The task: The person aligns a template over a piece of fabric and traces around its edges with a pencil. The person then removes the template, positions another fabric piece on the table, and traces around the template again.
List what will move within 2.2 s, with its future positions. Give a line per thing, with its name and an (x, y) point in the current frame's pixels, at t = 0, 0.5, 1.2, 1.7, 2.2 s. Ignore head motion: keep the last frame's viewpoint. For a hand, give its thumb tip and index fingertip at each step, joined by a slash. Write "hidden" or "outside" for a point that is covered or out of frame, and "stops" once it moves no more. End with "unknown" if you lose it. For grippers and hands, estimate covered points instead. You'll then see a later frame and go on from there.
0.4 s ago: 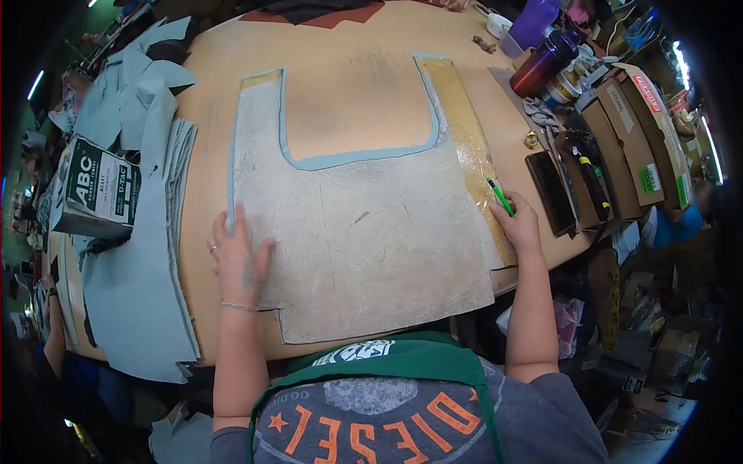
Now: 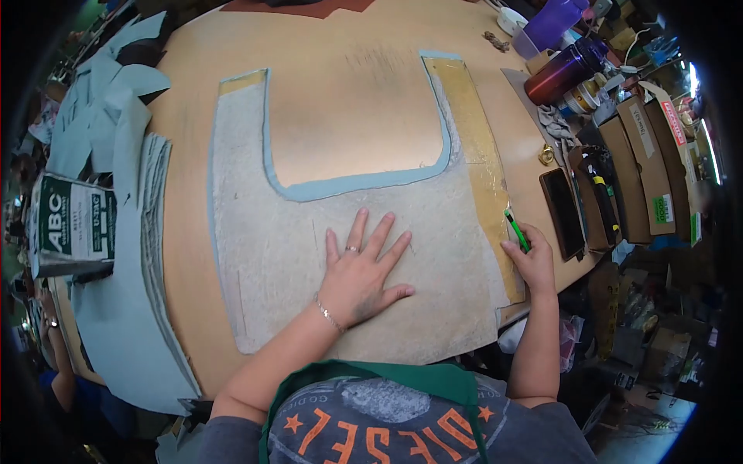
green pencil: (518, 231) (516, 230) (513, 231) (418, 146) (399, 154)
right hand: (506, 243)/(516, 225) (504, 241)/(514, 221) (506, 239)/(515, 222) (403, 147)/(396, 154) (373, 163)/(376, 160)

